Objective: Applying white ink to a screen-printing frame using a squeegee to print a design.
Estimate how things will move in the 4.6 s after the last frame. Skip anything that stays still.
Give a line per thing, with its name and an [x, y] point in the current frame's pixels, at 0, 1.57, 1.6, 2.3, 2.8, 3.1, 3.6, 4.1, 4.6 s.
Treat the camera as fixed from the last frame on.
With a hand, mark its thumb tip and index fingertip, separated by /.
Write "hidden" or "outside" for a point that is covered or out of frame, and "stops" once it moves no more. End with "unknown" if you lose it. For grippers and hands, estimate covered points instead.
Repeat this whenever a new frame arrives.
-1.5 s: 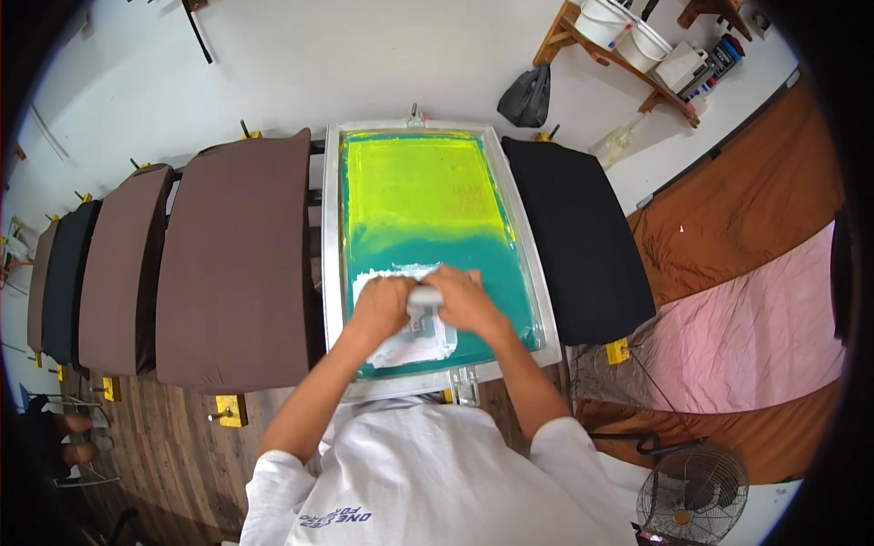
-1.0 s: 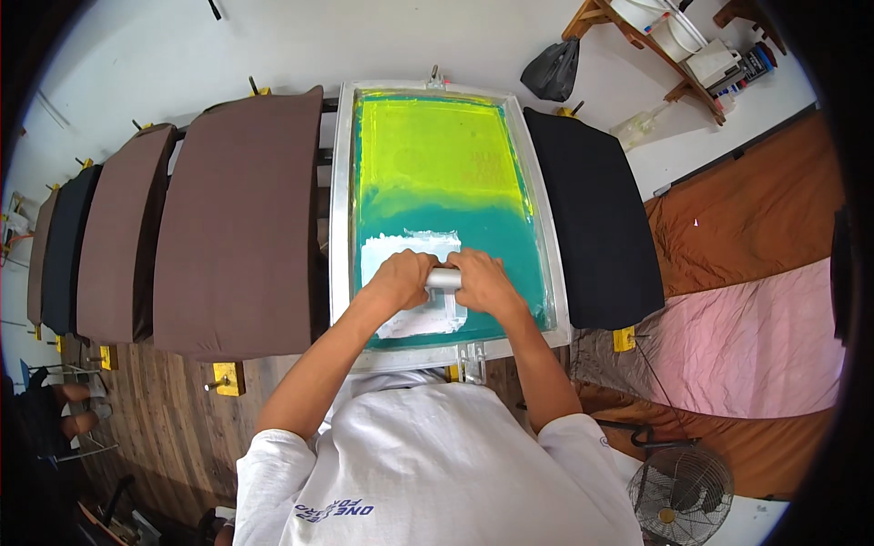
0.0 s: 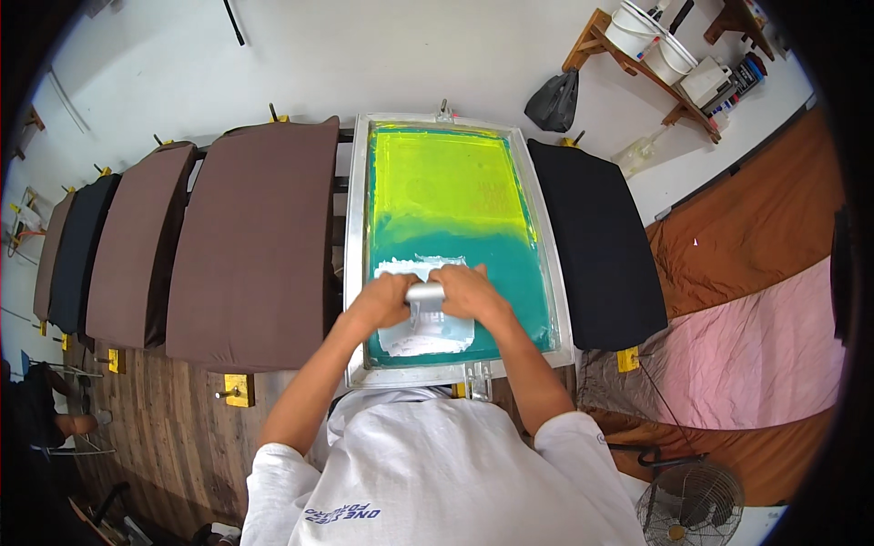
small aluminum squeegee with yellow blade: [426, 292] [432, 298] [431, 299] [417, 280] [427, 345] [429, 312] [432, 362] [428, 335] [435, 296]
left hand: [400, 304]/[418, 288] [409, 319]/[437, 289] [409, 318]/[436, 288] [396, 292]/[405, 273] [400, 359]/[419, 335] [403, 323]/[422, 305] [403, 369]/[424, 346] [396, 350]/[423, 321] [411, 306]/[422, 289]
right hand: [450, 302]/[436, 290] [456, 309]/[448, 294] [457, 310]/[447, 293] [443, 290]/[425, 277] [451, 358]/[432, 332] [455, 320]/[434, 303] [457, 370]/[435, 345] [450, 347]/[434, 322] [459, 306]/[438, 288]

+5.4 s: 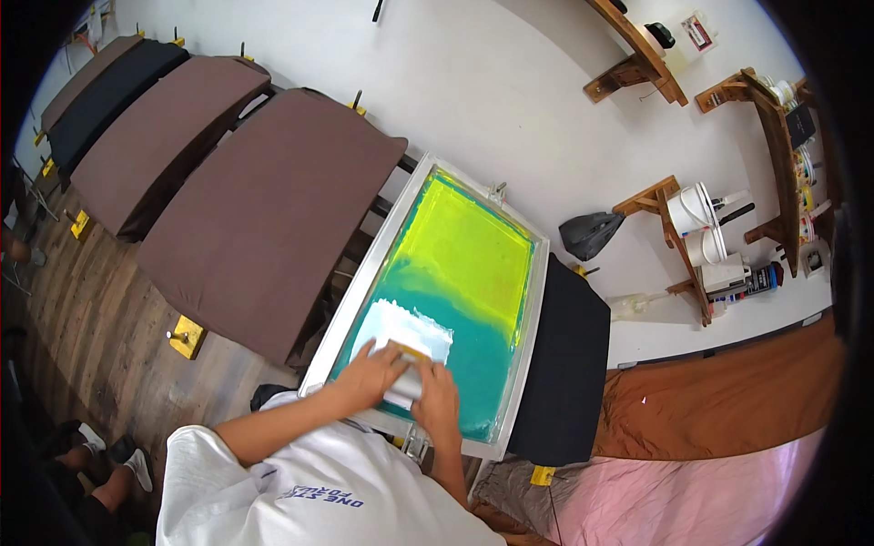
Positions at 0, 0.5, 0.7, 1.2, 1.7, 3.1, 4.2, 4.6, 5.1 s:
small aluminum squeegee with yellow blade: [404, 374] [413, 360] [397, 380] [404, 377] [394, 367] [394, 372] [392, 386] [391, 399] [385, 401]
left hand: [380, 383]/[408, 361] [384, 359]/[412, 341] [371, 387]/[400, 367] [376, 375]/[405, 355] [361, 369]/[396, 353] [365, 375]/[399, 358] [365, 389]/[397, 371] [358, 404]/[391, 384] [358, 406]/[388, 387]
right hand: [423, 397]/[416, 365] [428, 376]/[422, 346] [410, 407]/[406, 373] [421, 398]/[415, 364] [409, 388]/[409, 355] [407, 392]/[405, 363] [405, 407]/[403, 377] [404, 416]/[399, 386] [401, 423]/[397, 388]

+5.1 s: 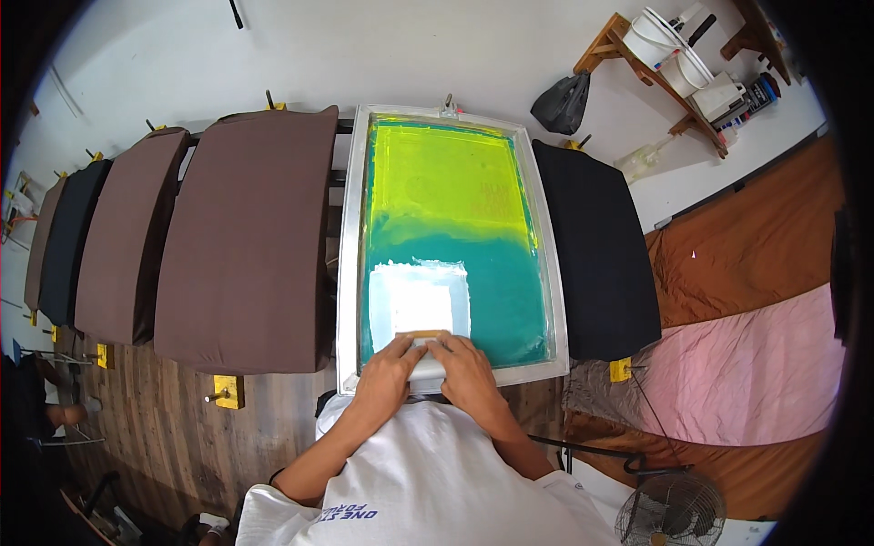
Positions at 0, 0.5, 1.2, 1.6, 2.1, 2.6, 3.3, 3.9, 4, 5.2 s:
small aluminum squeegee with yellow blade: [426, 360] [426, 361] [429, 371] [424, 300] [428, 341] [428, 314] [428, 309] [434, 363] [432, 340] [423, 320]
left hand: [402, 377]/[421, 346] [401, 381]/[422, 346] [403, 389]/[424, 355] [398, 311]/[421, 288] [399, 353]/[419, 326] [403, 326]/[418, 308] [404, 319]/[418, 302] [405, 377]/[423, 351] [405, 352]/[422, 330] [394, 337]/[419, 304]
right hand: [451, 375]/[432, 343] [452, 376]/[432, 346] [449, 385]/[434, 358] [448, 306]/[431, 289] [451, 351]/[435, 327] [451, 320]/[434, 306] [450, 315]/[434, 298] [454, 367]/[437, 349] [454, 345]/[437, 328] [442, 332]/[427, 308]

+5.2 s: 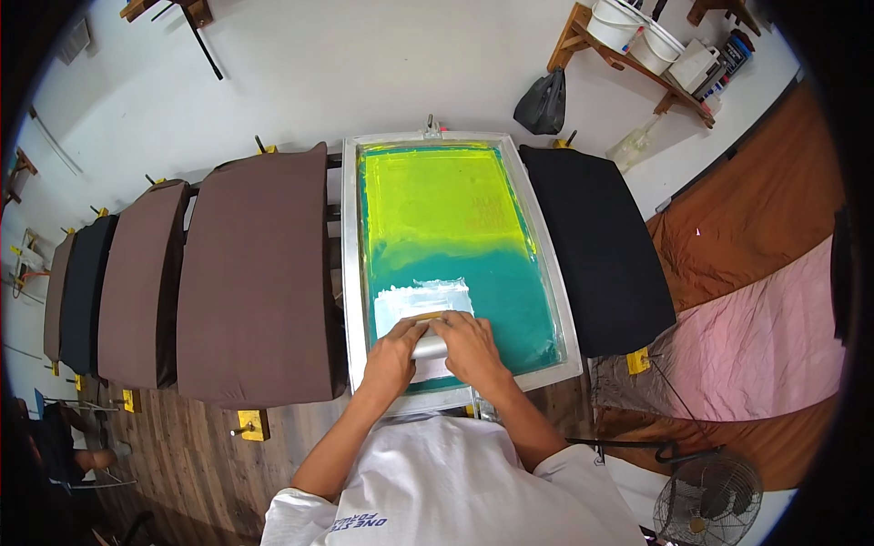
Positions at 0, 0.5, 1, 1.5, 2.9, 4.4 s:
small aluminum squeegee with yellow blade: [430, 340] [433, 354] [437, 356] [434, 362] [443, 385] [445, 390]
left hand: [404, 359]/[424, 326] [405, 377]/[426, 343] [412, 373]/[429, 339] [412, 385]/[429, 349] [420, 410]/[437, 370] [417, 410]/[435, 375]
right hand: [450, 349]/[433, 328] [454, 360]/[435, 340] [461, 360]/[443, 338] [461, 370]/[440, 348] [467, 400]/[447, 368] [471, 395]/[447, 369]

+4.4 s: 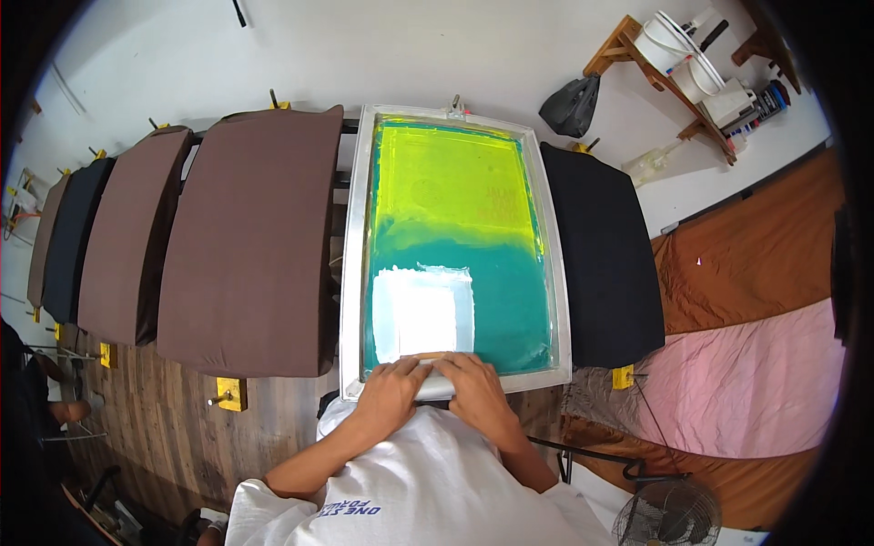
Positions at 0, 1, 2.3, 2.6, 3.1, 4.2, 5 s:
small aluminum squeegee with yellow blade: [434, 381] [424, 337] [429, 360] [430, 368] [433, 385] [431, 328] [427, 347]
left hand: [404, 398]/[427, 364] [396, 360]/[422, 325] [404, 383]/[426, 348] [405, 390]/[428, 355] [406, 400]/[428, 366] [403, 334]/[423, 314] [398, 359]/[421, 332]
right hand: [460, 389]/[440, 360] [445, 349]/[432, 327] [453, 374]/[436, 347] [459, 387]/[439, 353] [457, 402]/[441, 369] [454, 337]/[436, 312] [448, 358]/[436, 338]

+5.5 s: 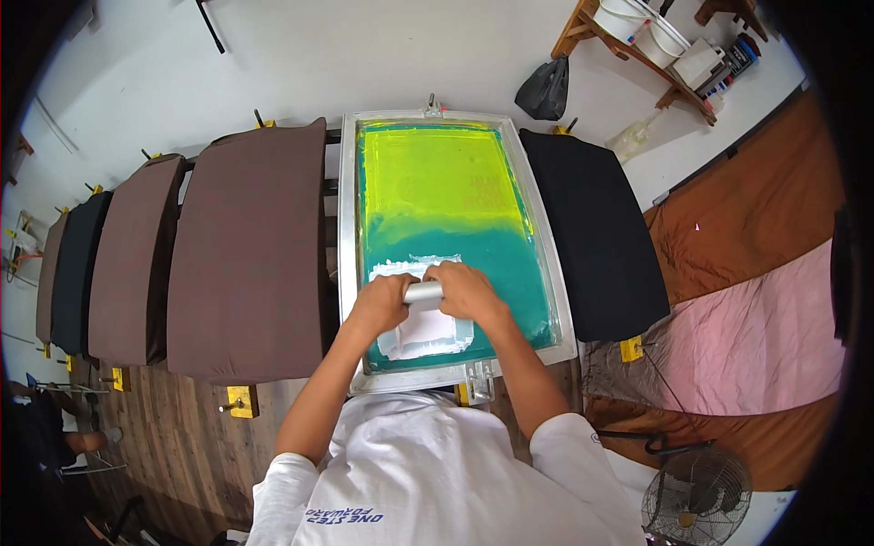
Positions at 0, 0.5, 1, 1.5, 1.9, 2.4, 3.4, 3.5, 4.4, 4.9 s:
small aluminum squeegee with yellow blade: [423, 292] [436, 367] [425, 331] [422, 282] [408, 292] [415, 342] [407, 304] [412, 317] [427, 356] [424, 322]
left hand: [401, 304]/[417, 285] [409, 379]/[425, 352] [399, 344]/[417, 320] [398, 296]/[412, 279] [384, 301]/[407, 285] [395, 352]/[413, 333] [386, 316]/[406, 295] [391, 330]/[410, 307] [400, 371]/[422, 344] [399, 330]/[415, 310]
right hand: [447, 299]/[430, 285] [458, 373]/[440, 349] [450, 339]/[434, 317] [444, 292]/[429, 278] [432, 303]/[417, 288] [439, 345]/[431, 337] [426, 311]/[419, 295] [433, 325]/[421, 304] [451, 366]/[434, 342] [446, 330]/[430, 306]

